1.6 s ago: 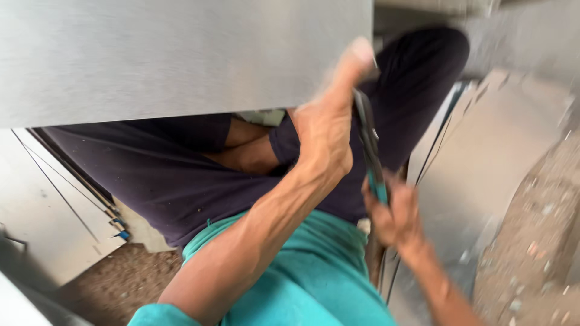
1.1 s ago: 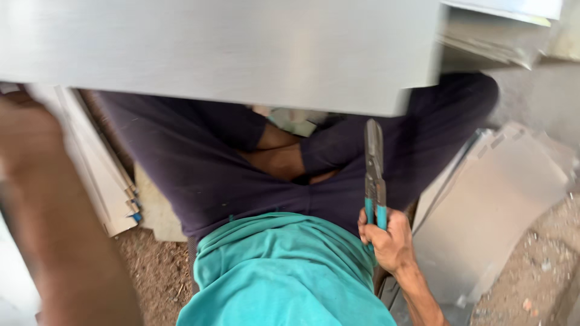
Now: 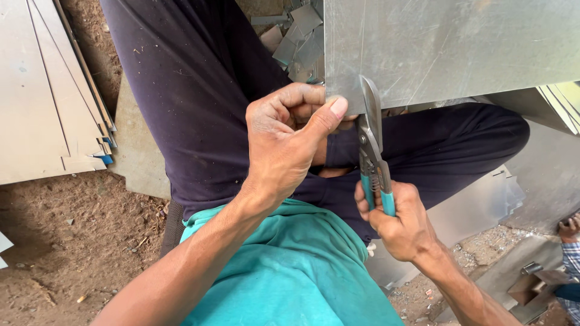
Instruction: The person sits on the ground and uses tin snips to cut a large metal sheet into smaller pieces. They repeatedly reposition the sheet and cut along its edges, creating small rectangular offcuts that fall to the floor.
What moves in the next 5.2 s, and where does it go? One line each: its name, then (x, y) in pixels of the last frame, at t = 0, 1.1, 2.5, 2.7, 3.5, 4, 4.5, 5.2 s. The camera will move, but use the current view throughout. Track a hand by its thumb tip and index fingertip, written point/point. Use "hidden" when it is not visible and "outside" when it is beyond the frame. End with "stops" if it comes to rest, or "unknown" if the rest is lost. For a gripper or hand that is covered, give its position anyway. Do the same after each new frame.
tin snips with teal handles: (372, 152) (414, 188) (362, 180) (356, 166) (362, 182) (414, 208) (413, 202) (375, 201)
plain grey metal sheet: (453, 47) (340, 76) (467, 97) (461, 100) (469, 120) (360, 82) (384, 88) (384, 42)
left hand: (334, 107)/(333, 110) (439, 145)/(433, 133) (335, 120)/(336, 116) (338, 120)/(340, 117) (380, 71)/(358, 88) (442, 166)/(433, 155) (451, 168)/(441, 158) (397, 134)/(384, 106)
right hand: (375, 216)/(359, 202) (386, 238)/(379, 207) (356, 245)/(335, 210) (348, 236)/(328, 188) (365, 242)/(349, 224) (385, 258)/(376, 219) (388, 235)/(383, 230) (364, 240)/(358, 233)

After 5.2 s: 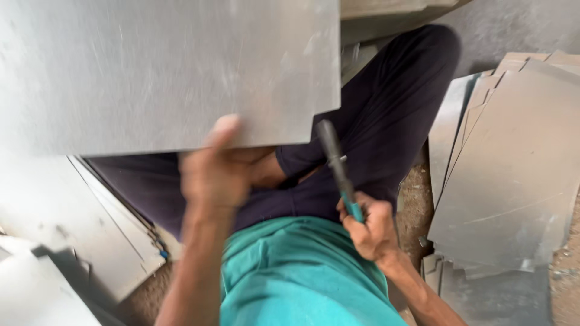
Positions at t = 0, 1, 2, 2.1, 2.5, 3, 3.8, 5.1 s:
tin snips with teal handles: (340, 172) (361, 151) (270, 149) (255, 143) (233, 126) (254, 116) (311, 118) (314, 145)
metal sheet with white patches: hidden outside outside outside (103, 18) (90, 15) (155, 70) (107, 85)
left hand: (247, 124)/(234, 105) (404, 105)/(423, 84) (134, 112)/(138, 98) (138, 109)/(148, 100) (135, 106)/(146, 102) (79, 38)/(119, 73) (274, 66)/(275, 56) outside/(20, 104)
right hand: (346, 213)/(340, 209) (349, 193)/(336, 188) (298, 203)/(278, 185) (281, 205)/(262, 180) (256, 190)/(240, 165) (277, 166)/(268, 168) (297, 182)/(290, 147) (324, 189)/(321, 190)

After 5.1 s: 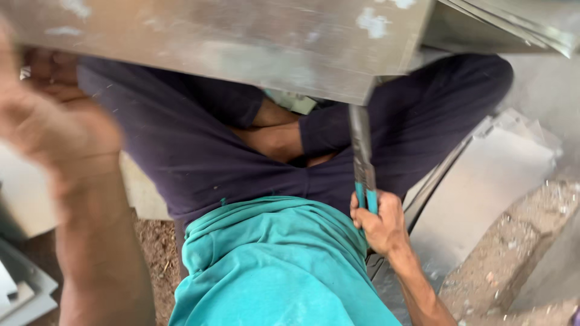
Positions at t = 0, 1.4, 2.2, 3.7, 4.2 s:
tin snips with teal handles: (363, 163) (317, 135) (413, 156) (408, 166) (335, 150)
metal sheet with white patches: (227, 38) (376, 17) (308, 42) (240, 13) (383, 14)
left hand: (62, 29)/(102, 15) outside/(251, 29) (411, 113)/(404, 100) (1, 25)/(20, 16) (265, 88)/(268, 85)
right hand: (361, 208)/(355, 207) (334, 195)/(317, 182) (394, 211)/(382, 180) (386, 211)/(377, 206) (343, 221)/(317, 185)

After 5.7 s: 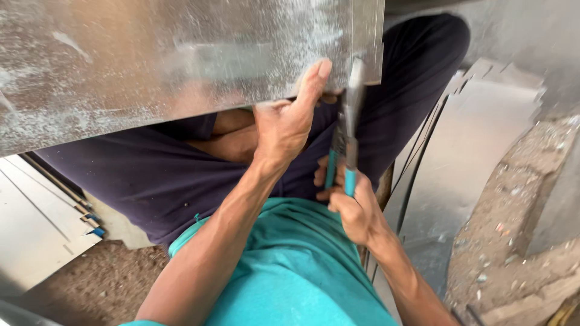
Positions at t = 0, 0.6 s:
metal sheet with white patches: (186, 59) (188, 70)
right hand: (337, 201)/(323, 167) (336, 179)/(331, 174)

